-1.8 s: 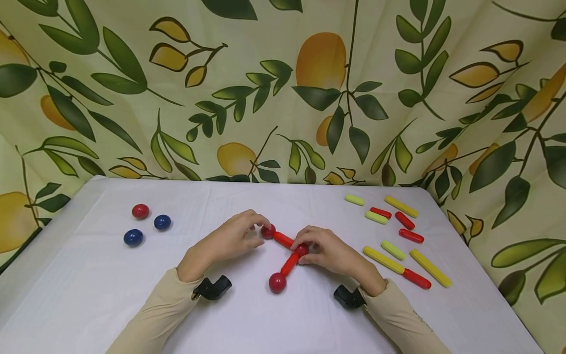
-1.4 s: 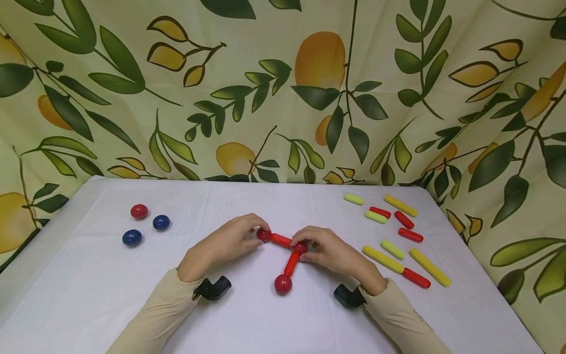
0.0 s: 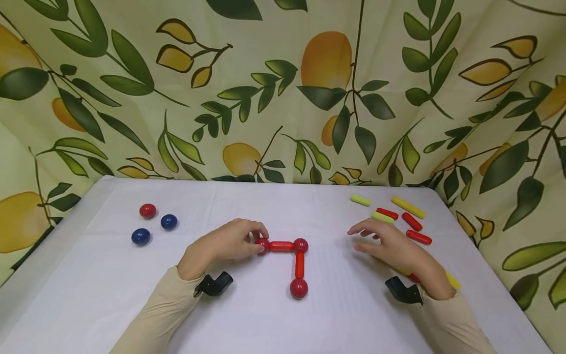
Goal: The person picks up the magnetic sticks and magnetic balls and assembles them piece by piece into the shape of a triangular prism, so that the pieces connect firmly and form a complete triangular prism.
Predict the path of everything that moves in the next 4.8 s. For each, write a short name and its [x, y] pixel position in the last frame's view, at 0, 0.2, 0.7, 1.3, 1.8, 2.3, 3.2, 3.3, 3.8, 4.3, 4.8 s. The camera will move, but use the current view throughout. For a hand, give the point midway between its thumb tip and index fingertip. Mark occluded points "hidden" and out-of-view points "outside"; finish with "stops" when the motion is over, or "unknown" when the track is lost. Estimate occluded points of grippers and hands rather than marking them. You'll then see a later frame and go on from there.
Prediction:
short light green magnetic stick: hidden hidden hidden [386, 245] [380, 240] [367, 234] [325, 264] [320, 266] [308, 270] [304, 276] [302, 275]
left hand: [267, 248] [266, 248] [265, 250] [265, 257] [270, 252] [270, 260] [268, 268] [269, 269] [270, 269] [271, 270] [275, 274]
right hand: [356, 244] [361, 244] [380, 246] [380, 246] [377, 245] [364, 235] [321, 270] [316, 271] [305, 275] [300, 282] [299, 282]

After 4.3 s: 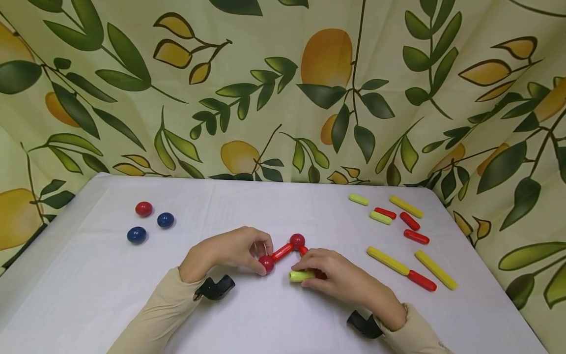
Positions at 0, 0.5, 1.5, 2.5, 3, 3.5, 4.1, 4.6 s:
left hand: [269, 269] [273, 273] [279, 280] stops
right hand: [299, 281] [298, 281] [306, 283] [306, 280] [321, 256] [346, 238] [366, 234] [384, 234]

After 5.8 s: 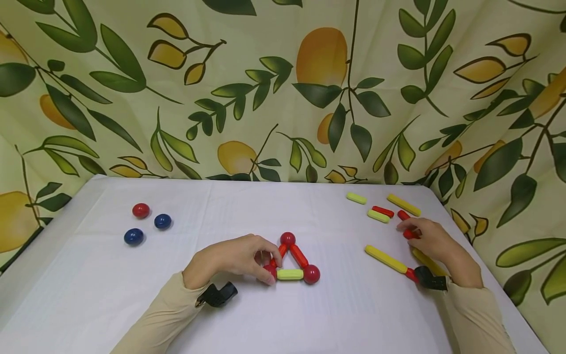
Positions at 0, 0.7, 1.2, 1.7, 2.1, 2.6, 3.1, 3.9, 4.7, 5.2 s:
short red magnetic stick: [410, 233] [374, 224] [348, 227] [330, 234] [321, 242] [311, 236] [297, 227] [292, 228] stops
left hand: [278, 280] [284, 270] stops
right hand: [409, 240] [372, 228] [347, 233] [327, 238] [320, 248] [310, 243] [297, 232] [292, 231] [310, 228] [332, 221]

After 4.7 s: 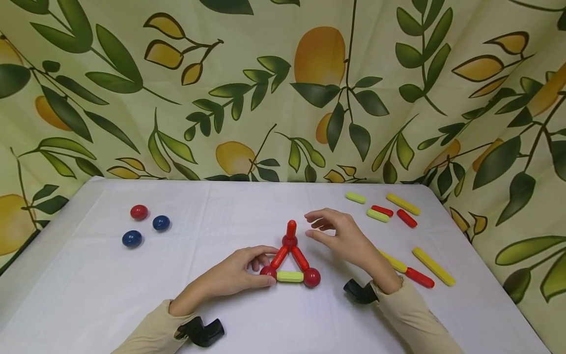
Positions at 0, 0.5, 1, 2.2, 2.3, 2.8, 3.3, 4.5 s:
short light green magnetic stick: [378, 215] [378, 215] hidden [376, 216] [377, 217] [367, 219] [358, 217] [327, 243]
right hand: [309, 228] [332, 221] [352, 217] [371, 221] [372, 222] [369, 222] [361, 219] [329, 248]

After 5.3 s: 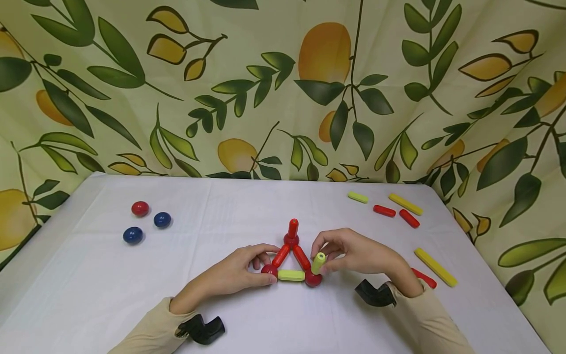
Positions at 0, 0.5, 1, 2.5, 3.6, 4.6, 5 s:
red magnetic ball-and-stick assembly: [298, 253] [298, 253] [298, 253] [285, 252] [285, 252] [281, 255] [278, 257]
short light green magnetic stick: [291, 275] [291, 275] [291, 276] [279, 275] [279, 274] [279, 279] [276, 280]
short red magnetic stick: [293, 228] [293, 228] [294, 229] [280, 228] [280, 227] [273, 231] [268, 232]
short light green magnetic stick: [318, 263] [318, 266] [317, 266] [305, 263] [304, 263] stops
blue magnetic ball: [162, 219] [162, 219] [162, 219] [162, 219] [162, 219] [170, 223] [185, 214]
left hand: [281, 269] [281, 269] [281, 269] [230, 227] [181, 215] [180, 227] [193, 216]
right hand: [320, 268] [319, 272] [317, 275] [304, 278] stops

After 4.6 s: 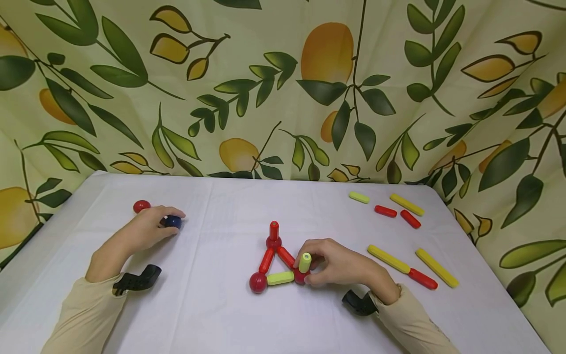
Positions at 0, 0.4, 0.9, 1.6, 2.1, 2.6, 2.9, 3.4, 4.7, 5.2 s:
red magnetic ball-and-stick assembly: [282, 255] [279, 257] [275, 263] stops
short red magnetic stick: [274, 231] [270, 232] [260, 242] [256, 244] stops
blue magnetic ball: [172, 222] [187, 213] [211, 219] [238, 225] [249, 231] stops
left hand: [181, 226] [195, 215] [218, 221] [243, 228] [254, 234] [257, 235] [258, 236] [258, 236] [245, 228] [211, 207]

